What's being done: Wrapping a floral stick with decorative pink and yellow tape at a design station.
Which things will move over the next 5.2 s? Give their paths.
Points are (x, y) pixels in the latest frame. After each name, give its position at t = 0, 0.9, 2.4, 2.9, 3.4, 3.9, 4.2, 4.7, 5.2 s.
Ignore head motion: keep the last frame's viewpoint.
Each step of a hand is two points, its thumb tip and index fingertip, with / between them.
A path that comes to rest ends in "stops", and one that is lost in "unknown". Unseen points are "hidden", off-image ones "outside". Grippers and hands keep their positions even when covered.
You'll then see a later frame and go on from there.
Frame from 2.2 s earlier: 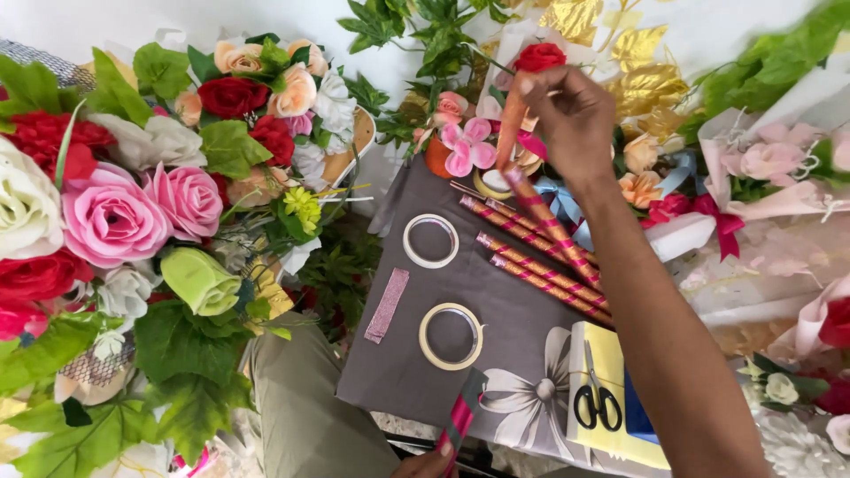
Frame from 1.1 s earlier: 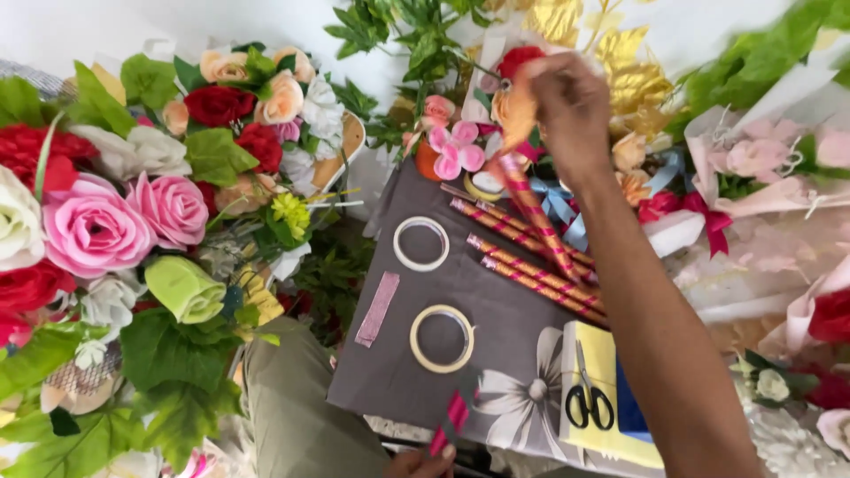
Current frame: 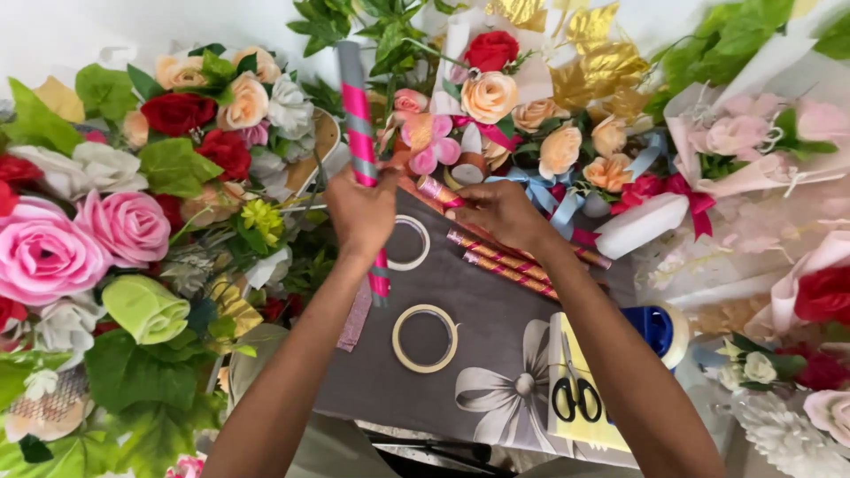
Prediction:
pink and grey striped stick: (365, 173) (279, 191) outside outside outside outside outside outside outside
gold glitter ribbon strip: (394, 162) (365, 162) outside outside outside outside outside outside outside
gold and pink wrapped stick: (498, 219) (528, 225) (540, 243) stops
left hand: (393, 170)/(392, 177) (341, 115)/(337, 189) outside/(506, 466) outside outside outside outside outside outside
right hand: (452, 220)/(451, 201) (494, 220)/(494, 220) outside outside outside outside outside outside outside

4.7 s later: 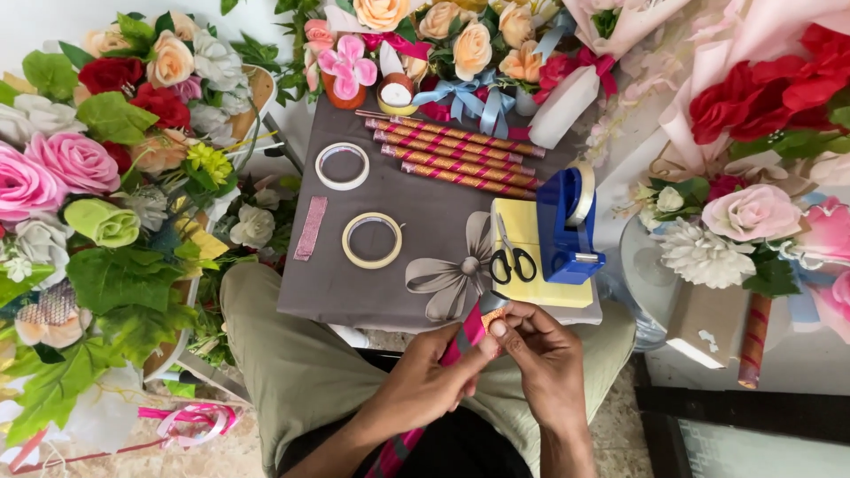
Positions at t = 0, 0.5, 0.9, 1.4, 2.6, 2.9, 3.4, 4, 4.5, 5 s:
pink and grey striped stick: (425, 396) (415, 399) (415, 405) (417, 391) (441, 354) (416, 377) (458, 352) (454, 351) (459, 341) (451, 335)
gold glitter ribbon strip: (493, 323) (499, 336) (480, 339) (483, 336) (490, 333) (491, 327) (494, 335) (491, 330) (490, 333) (482, 332)
left hand: (497, 342)/(505, 342) (481, 336)/(457, 337) (459, 324)/(479, 328) (474, 338)/(477, 335) (483, 337)/(483, 336) (481, 335)/(474, 328) (481, 344)/(482, 330) (487, 341)/(482, 344) (482, 339)/(477, 345) (475, 330)/(469, 339)
right hand: (497, 329)/(497, 311) (500, 333)/(500, 330) (480, 330)/(484, 326) (482, 330)/(492, 333) (494, 334)/(502, 334) (493, 331)/(493, 321) (493, 337)/(493, 326) (491, 334)/(486, 327) (492, 335)/(487, 322) (555, 312)/(548, 318)

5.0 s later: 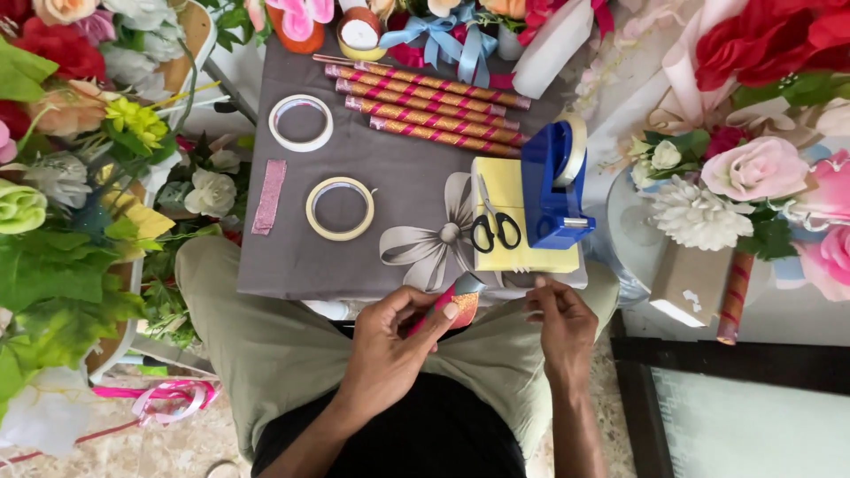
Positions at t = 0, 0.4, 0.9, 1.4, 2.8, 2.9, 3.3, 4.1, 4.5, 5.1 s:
pink and grey striped stick: (428, 316) (427, 317) (370, 361) (364, 364) (368, 370) (368, 370) (438, 313) (404, 359) stops
gold glitter ribbon strip: (462, 311) (467, 308) (465, 314) (472, 324) (477, 324) (475, 320) (467, 319) (452, 285) stops
left hand: (455, 310)/(448, 319) (459, 310)/(451, 319) (455, 310)/(447, 317) (464, 321)/(454, 321) (468, 324)/(453, 319) (461, 321)/(456, 320) (462, 313)/(456, 319) (432, 266)/(439, 282) (431, 267)/(436, 277) (430, 286)/(457, 345)
right hand: (539, 280)/(533, 286) (531, 272)/(529, 275) (540, 288)/(539, 285) (484, 313)/(477, 310) (482, 316)/(472, 297) (482, 314)/(470, 291) (492, 310)/(468, 253) (447, 289)/(448, 301) (449, 293)/(451, 278) (449, 289)/(451, 298)

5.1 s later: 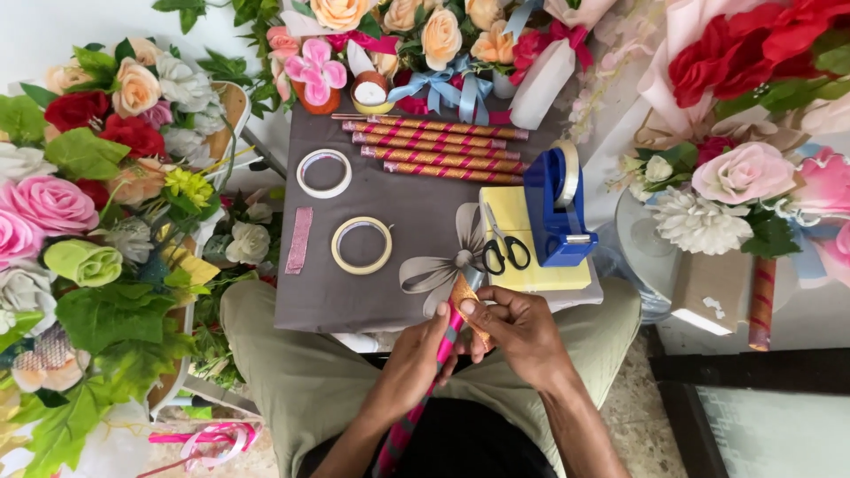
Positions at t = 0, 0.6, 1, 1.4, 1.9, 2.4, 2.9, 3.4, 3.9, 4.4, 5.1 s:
pink and grey striped stick: (428, 378) (417, 364) (418, 366) (423, 366) (422, 362) (401, 352) (381, 354) (377, 347) (381, 342) (424, 353) (424, 367)
gold glitter ribbon strip: (470, 309) (460, 298) (459, 298) (465, 302) (469, 300) (493, 305) (488, 313) (489, 311) (475, 306) (467, 290) (466, 295)
left hand: (444, 304)/(475, 359) (429, 268)/(433, 332) (423, 265)/(437, 334) (430, 269)/(435, 339) (444, 275)/(445, 346) (486, 324)/(433, 331) (483, 331)/(423, 334) (475, 325)/(426, 328) (468, 316)/(419, 326) (454, 280)/(436, 342) (447, 271)/(443, 338)
right hand: (464, 307)/(468, 316) (458, 301)/(462, 318) (458, 300)/(462, 318) (458, 299)/(469, 318) (466, 308)/(462, 289) (498, 311)/(501, 281) (494, 302)/(488, 308) (499, 296)/(488, 306) (492, 291)/(472, 290) (463, 304)/(465, 316) (464, 301)/(469, 317)

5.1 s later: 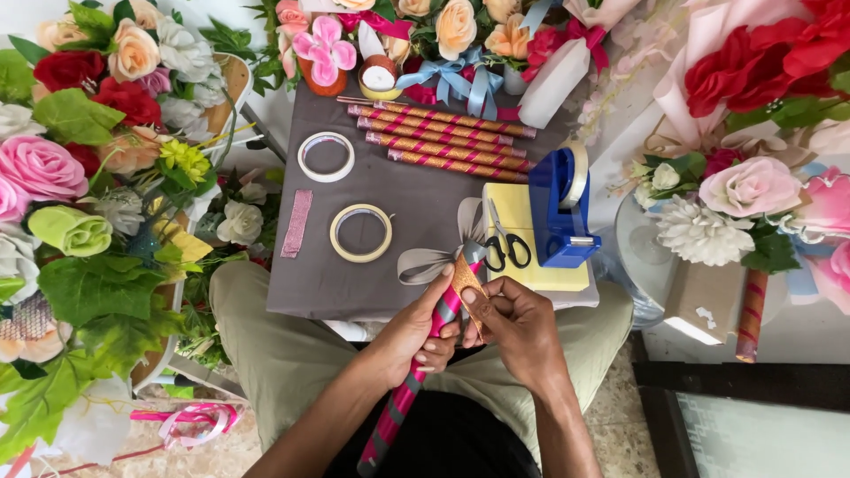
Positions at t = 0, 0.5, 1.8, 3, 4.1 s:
pink and grey striped stick: (422, 360) (424, 368) (425, 351) (446, 341) (434, 342)
gold glitter ribbon strip: (469, 289) (475, 305) (466, 297) (484, 298) (470, 292)
left hand: (451, 264)/(442, 331) (455, 275)/(440, 343) (443, 261)/(434, 329) (458, 276)/(472, 347) (444, 260)/(439, 329)

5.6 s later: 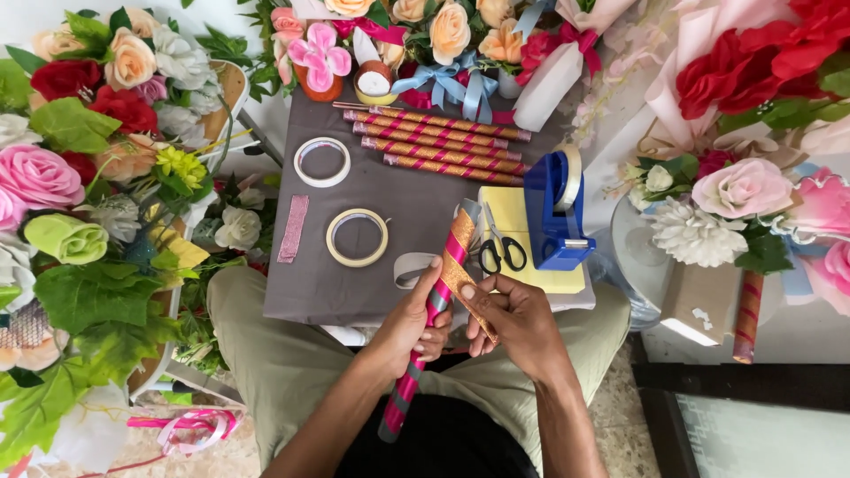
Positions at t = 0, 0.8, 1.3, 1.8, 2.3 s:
pink and grey striped stick: (429, 323) (431, 334) (440, 336) (445, 322) (436, 318)
left hand: (437, 253)/(438, 322) (436, 268)/(428, 331) (447, 266)/(464, 340) (456, 276)/(457, 342) (441, 255)/(438, 326)

